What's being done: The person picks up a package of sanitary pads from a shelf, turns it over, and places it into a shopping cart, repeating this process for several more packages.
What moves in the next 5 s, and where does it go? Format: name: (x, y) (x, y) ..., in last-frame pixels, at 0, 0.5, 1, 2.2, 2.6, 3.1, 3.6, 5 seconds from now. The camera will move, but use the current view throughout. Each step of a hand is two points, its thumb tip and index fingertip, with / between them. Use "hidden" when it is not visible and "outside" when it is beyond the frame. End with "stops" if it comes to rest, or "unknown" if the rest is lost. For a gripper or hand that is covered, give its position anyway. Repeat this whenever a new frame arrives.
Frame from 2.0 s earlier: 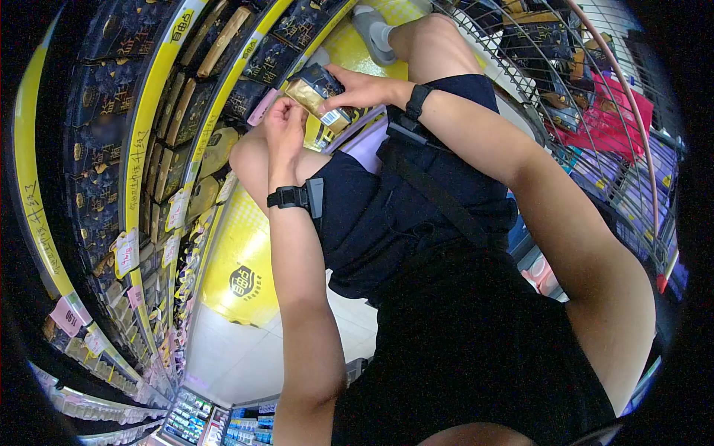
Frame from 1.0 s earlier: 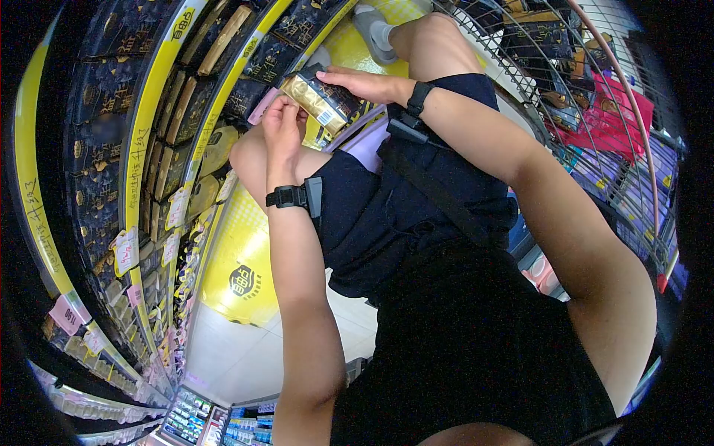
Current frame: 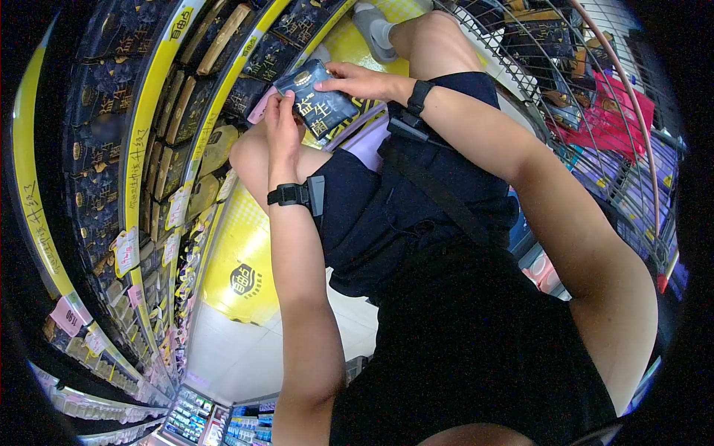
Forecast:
navy and gold sanitary pad pack: (318, 101) (321, 102) (318, 107) (300, 98) (302, 95) (303, 100) (308, 91) hidden
left hand: (291, 91)/(294, 92) (298, 91)/(299, 90) (316, 96)/(301, 87) (270, 94)/(282, 85) (278, 91)/(285, 86) (301, 92)/(298, 84) (274, 91)/(283, 84) (264, 97)/(274, 97)
right hand: (314, 89)/(314, 85) (316, 90)/(314, 86) (328, 105)/(317, 95) (318, 81)/(311, 70) (315, 82)/(316, 87) (311, 82)/(317, 85) (308, 81)/(312, 74) unknown

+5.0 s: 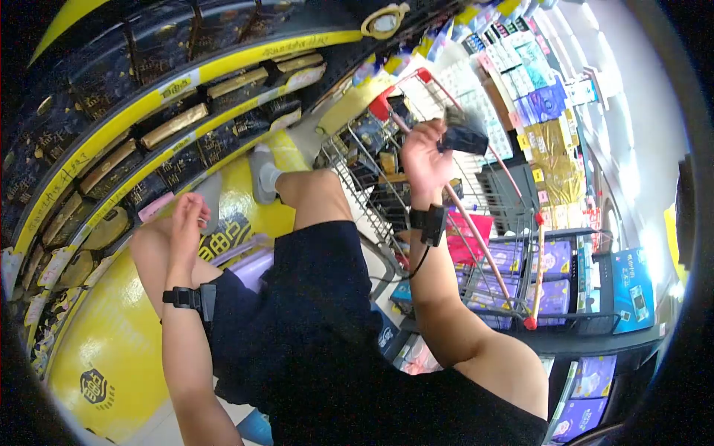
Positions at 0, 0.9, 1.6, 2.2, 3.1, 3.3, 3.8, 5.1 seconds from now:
navy and gold sanitary pad pack: hidden hidden hidden (316, 64) (243, 196) (239, 209) (222, 212) (226, 206)
left hand: (198, 198)/(203, 202) (243, 206)/(241, 208) (267, 206)/(257, 205) (250, 209)/(243, 199) (263, 222)/(231, 176) (245, 213)/(212, 178) (208, 205)/(188, 194) (219, 205)/(217, 201)
right hand: (452, 132)/(440, 123) outside outside (338, 41)/(333, 37) (241, 188)/(232, 181) (244, 185)/(223, 198) (245, 207)/(229, 213) (241, 199)/(232, 196)

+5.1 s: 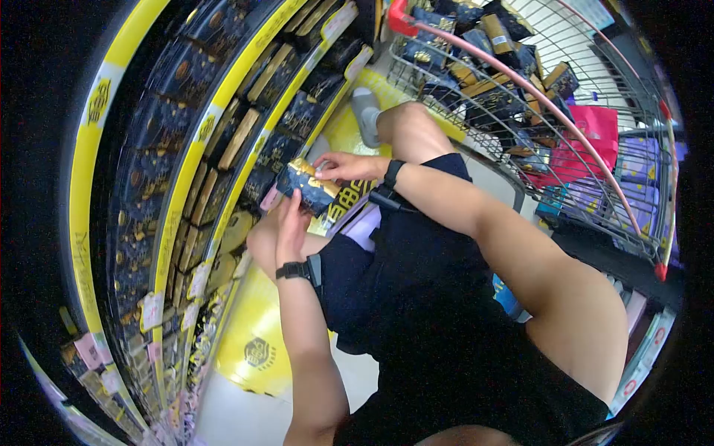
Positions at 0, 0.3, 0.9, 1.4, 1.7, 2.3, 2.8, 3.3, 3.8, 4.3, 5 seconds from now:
left hand: (297, 190)/(301, 183) (312, 198)/(297, 179) (292, 189)/(296, 181) (282, 190)/(294, 185) (286, 192)/(293, 189) (284, 191)/(284, 187) (294, 188)/(293, 182) (295, 189)/(283, 183) (294, 188)/(293, 190) (291, 188)/(295, 190) (308, 195)/(301, 192)
right hand: (317, 176)/(314, 172) (319, 197)/(317, 190) (304, 195)/(310, 188) (310, 190)/(310, 184) (311, 193)/(311, 184) (309, 193)/(307, 180) (309, 177)/(308, 178) (308, 186)/(307, 181) stops

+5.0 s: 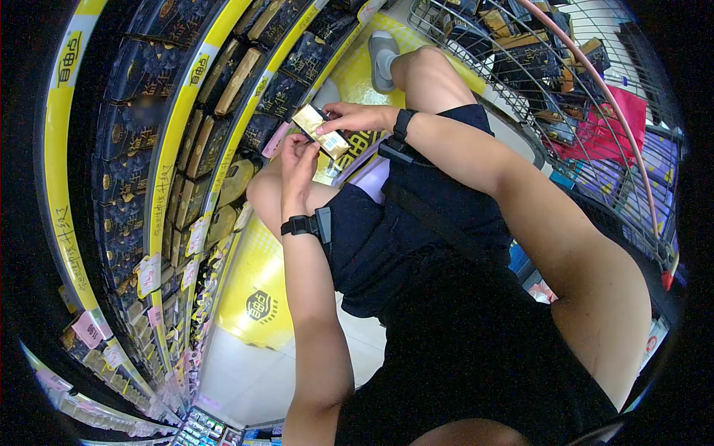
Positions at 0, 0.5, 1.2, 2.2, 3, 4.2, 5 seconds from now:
navy and gold sanitary pad pack: hidden hidden hidden hidden outside outside (347, 126)
left hand: (316, 141)/(308, 137) (304, 132)/(309, 134) (297, 132)/(303, 132) (288, 142)/(294, 150) (290, 141)/(294, 146) (319, 130)/(320, 134) (363, 159)/(323, 116)
right hand: (319, 131)/(320, 126) (316, 107)/(314, 121) (315, 122)/(325, 136) (607, 35)/(583, 8) outside outside (355, 106)/(342, 98)

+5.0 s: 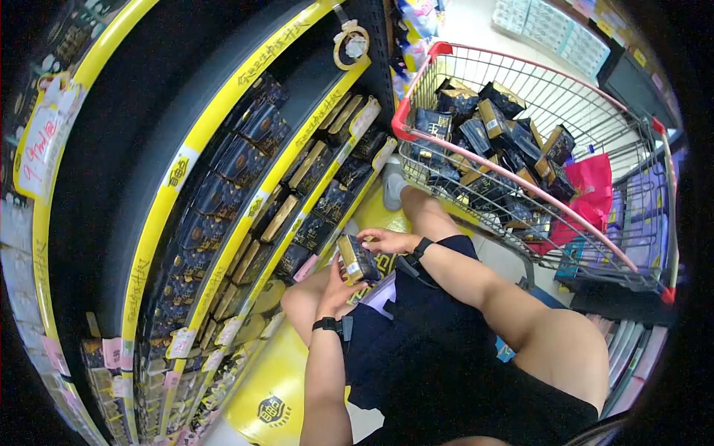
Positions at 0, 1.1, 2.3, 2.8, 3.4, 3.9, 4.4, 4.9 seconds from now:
navy and gold sanitary pad pack: (357, 260) (352, 268) (344, 274) (340, 274) (339, 276) (340, 277) stops
left hand: (367, 284)/(340, 252) (363, 291)/(335, 253) (347, 278)/(318, 249) (336, 274)/(316, 253) (339, 274)/(318, 253) (342, 275)/(322, 256) stops
right hand: (361, 245)/(353, 239) (350, 261)/(347, 254) (362, 298)/(340, 251) (357, 300)/(338, 253) (355, 303)/(336, 258) stops

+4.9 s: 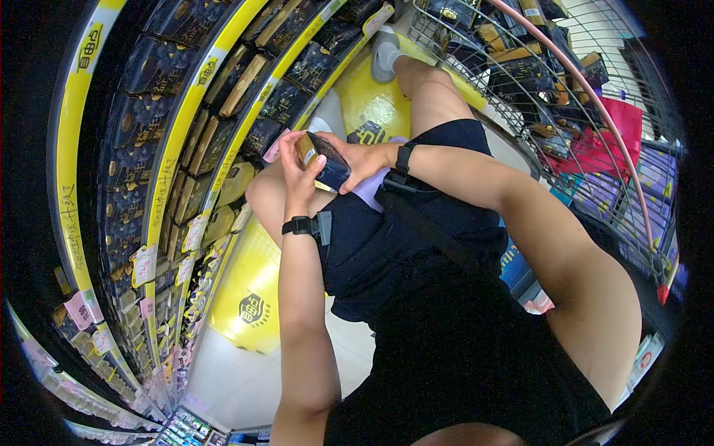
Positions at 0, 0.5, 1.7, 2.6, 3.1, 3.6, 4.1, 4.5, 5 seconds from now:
navy and gold sanitary pad pack: (324, 161) (321, 157) (327, 148) (334, 134) (333, 167) (304, 148) (318, 135) (325, 124) (328, 145)
left hand: (326, 156)/(300, 131) (319, 154)/(296, 132) (323, 151)/(293, 128) (332, 151)/(312, 132) (330, 152)/(316, 132) (274, 141)/(294, 131) (278, 140)/(298, 130) (342, 158)/(321, 135) (351, 173)/(305, 121)
right hand: (345, 194)/(317, 134) (340, 190)/(318, 133) (343, 180)/(321, 132) (337, 121)/(325, 113) (331, 143)/(318, 138) (341, 169)/(317, 128) (334, 148)/(321, 116) (339, 150)/(330, 102) (347, 181)/(325, 116)

